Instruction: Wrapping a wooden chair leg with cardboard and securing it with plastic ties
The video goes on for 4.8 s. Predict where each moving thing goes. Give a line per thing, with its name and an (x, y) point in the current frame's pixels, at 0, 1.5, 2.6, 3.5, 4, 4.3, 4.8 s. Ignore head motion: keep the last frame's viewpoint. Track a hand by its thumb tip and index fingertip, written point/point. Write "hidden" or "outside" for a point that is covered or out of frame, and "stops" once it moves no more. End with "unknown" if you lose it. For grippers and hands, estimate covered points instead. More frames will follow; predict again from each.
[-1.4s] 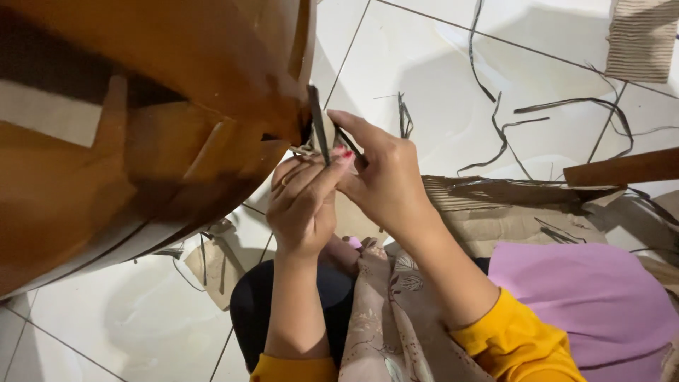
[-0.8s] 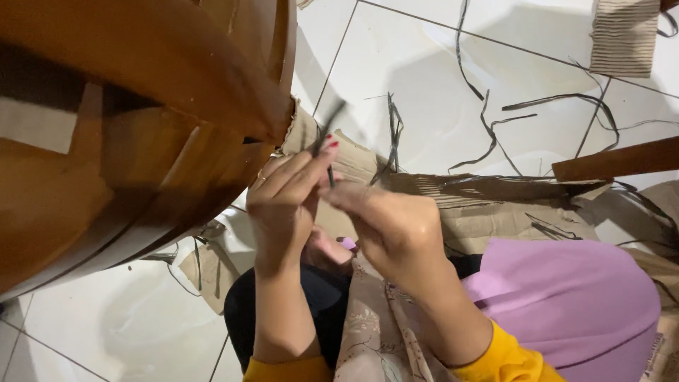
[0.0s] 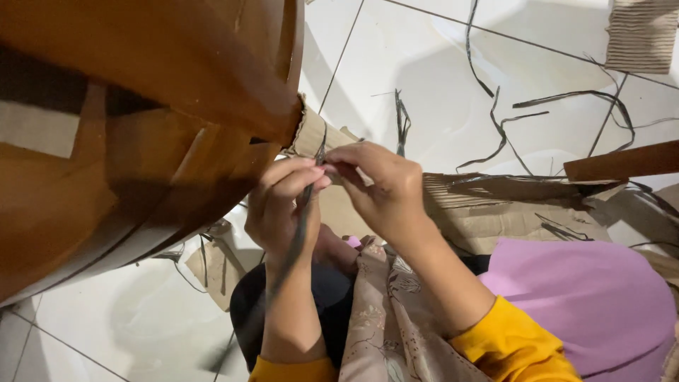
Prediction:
wide dark plastic tie with frayed end: (316, 170) (305, 187) (303, 163) (332, 153) (322, 149) (313, 157) (311, 156)
left hand: (332, 176)/(323, 172) (293, 180)/(307, 181) (316, 172)/(305, 165) (317, 152)/(326, 142) (313, 163)/(312, 156) (303, 164)/(304, 166) (301, 177)/(310, 167)
right hand: (322, 166)/(322, 161) (341, 276)/(319, 258) (321, 119)/(329, 126) (386, 198)/(373, 209) (342, 159)/(342, 145) (324, 162)/(325, 155) (323, 161)/(314, 159)

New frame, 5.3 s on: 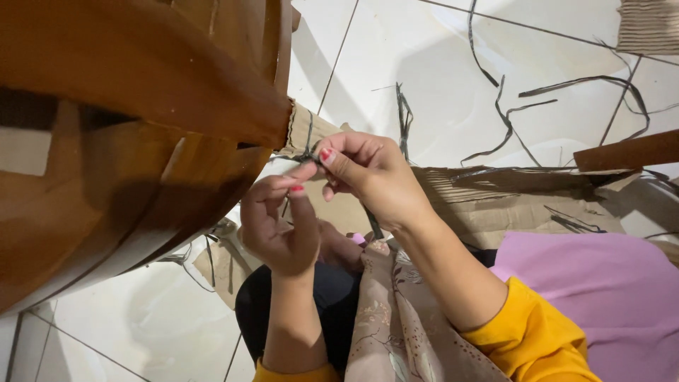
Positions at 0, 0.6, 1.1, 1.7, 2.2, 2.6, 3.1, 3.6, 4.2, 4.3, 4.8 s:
thin dark plastic tie: (404, 121) (404, 121) (404, 121) (404, 121) (413, 117) (432, 103) (391, 111) (350, 132) (357, 173) (360, 176) (362, 166)
left hand: (296, 180)/(299, 179) (315, 170)/(309, 172) (280, 187)/(270, 191) (382, 217)/(377, 216) (376, 200)/(371, 193) (349, 196)/(344, 193) (317, 158)/(315, 168) (302, 156)/(309, 159) (365, 179)/(363, 185) (368, 169)/(370, 180) (365, 170)/(373, 175)
right hand: (317, 150)/(308, 158) (320, 170)/(315, 171) (331, 135)/(335, 135) (441, 207)/(431, 197) (393, 183)/(387, 174) (399, 157)/(402, 152) (417, 128)/(409, 120) (357, 135)/(348, 125) (377, 202)/(375, 212) (370, 211)/(368, 221) (360, 211)/(374, 177)

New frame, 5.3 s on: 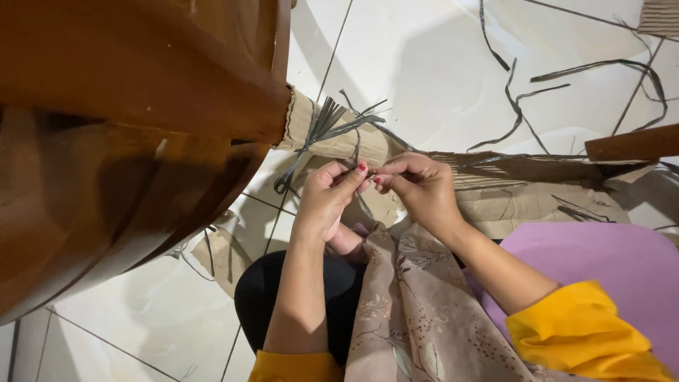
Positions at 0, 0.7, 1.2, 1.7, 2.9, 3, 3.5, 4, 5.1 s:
thin dark plastic tie: (359, 164) (356, 168) (354, 160) (359, 164) (361, 167) (361, 165) (360, 165) (365, 189) (330, 187)
left hand: (367, 164)/(367, 166) (356, 174)/(354, 172) (356, 182)/(357, 176) (364, 181)/(364, 177) (364, 181)/(364, 176) (365, 182)/(365, 177) (354, 172)/(348, 167) (355, 188)/(353, 185) (329, 167)/(329, 162)
right hand: (371, 180)/(375, 172) (375, 182)/(377, 176) (353, 163)/(375, 144) (357, 161)/(364, 152) (381, 187)/(367, 160) (381, 188)/(366, 160) (364, 167)/(368, 167) (392, 141)/(383, 156) (376, 136)/(375, 133)

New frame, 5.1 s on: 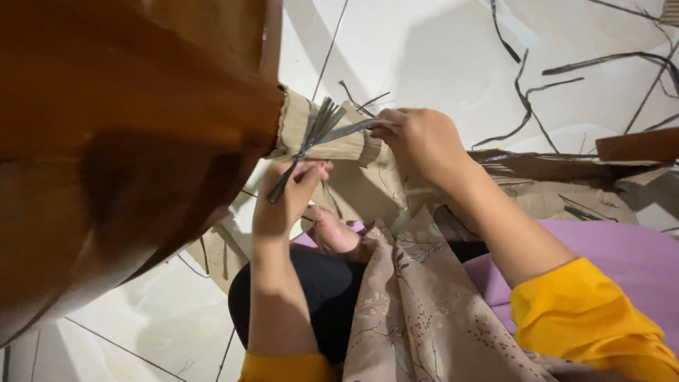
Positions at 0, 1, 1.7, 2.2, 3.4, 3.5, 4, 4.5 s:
thin dark plastic tie: (329, 189) (364, 157) (364, 154) (361, 161) (356, 165) (357, 166) (354, 167) (354, 152)
left hand: (328, 164)/(328, 158) (368, 153)/(357, 171) (354, 171)/(340, 172) (345, 169)/(352, 168) (337, 161)/(348, 166) (344, 164)/(354, 169) (309, 161)/(318, 170) (314, 166)/(327, 177)
right hand: (378, 132)/(377, 128) (356, 178)/(358, 168) (359, 167)/(364, 155) (361, 176)/(364, 159) (355, 176)/(353, 167) (359, 169)/(360, 163) (373, 185)/(365, 184) (391, 126)/(376, 128)

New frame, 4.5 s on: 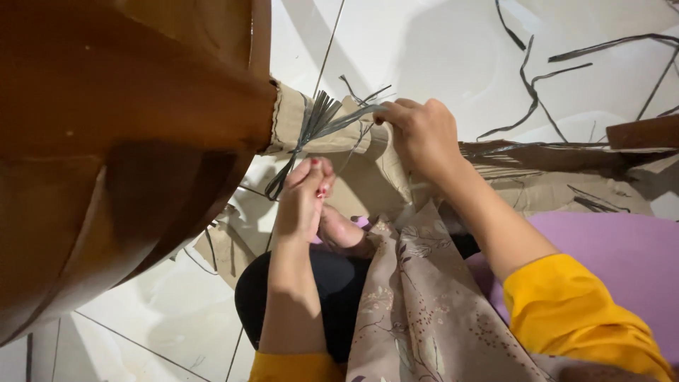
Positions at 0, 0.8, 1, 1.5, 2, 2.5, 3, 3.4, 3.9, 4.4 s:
left hand: (316, 162)/(329, 172) (365, 158)/(359, 149) (367, 157)/(364, 151) (366, 153)/(363, 151) (364, 155)/(358, 154) (366, 162)/(363, 157) (364, 162)/(360, 157) (358, 162)/(354, 155) (359, 153)/(358, 155) (365, 159)/(363, 160)
right hand: (393, 119)/(378, 122) (384, 177)/(380, 183) (375, 189)/(372, 193) (368, 171)/(375, 155) (375, 163)/(376, 159) (362, 159)/(359, 150) (358, 154)/(363, 147) (363, 150)/(364, 150) (363, 152)/(367, 152) (362, 157)/(360, 147)

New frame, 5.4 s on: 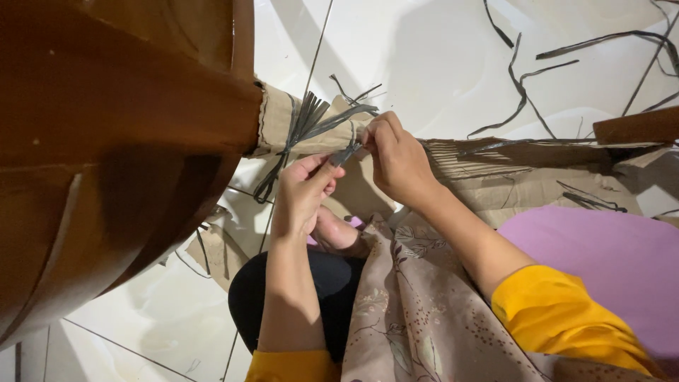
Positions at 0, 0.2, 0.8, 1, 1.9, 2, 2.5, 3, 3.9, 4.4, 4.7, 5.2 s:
wavy dark plastic tie: (523, 94) (523, 94) (523, 94) (523, 94) (523, 94) (526, 95) (507, 119) (555, 153) (644, 219) outside (659, 240) outside
long corrugated cardboard strip: (513, 154) (513, 154) (513, 154) (515, 159) (555, 160) (571, 156) (568, 161) (564, 155) (536, 144) (619, 173) stops
left hand: (340, 160)/(339, 159) (334, 161)/(334, 158) (447, 214)/(432, 179) (447, 221)/(449, 198) (445, 213)/(462, 174) (445, 210)/(463, 177) (440, 207)/(450, 178) (450, 169)/(466, 141) (480, 193)/(498, 156) outside outside outside
right hand: (369, 140)/(369, 144) (370, 138)/(369, 140) (455, 215)/(458, 205) (471, 207)/(465, 197) (497, 150)/(491, 143) (505, 140)/(501, 124) (485, 159)/(484, 160) (519, 194)/(519, 172) outside outside outside outside

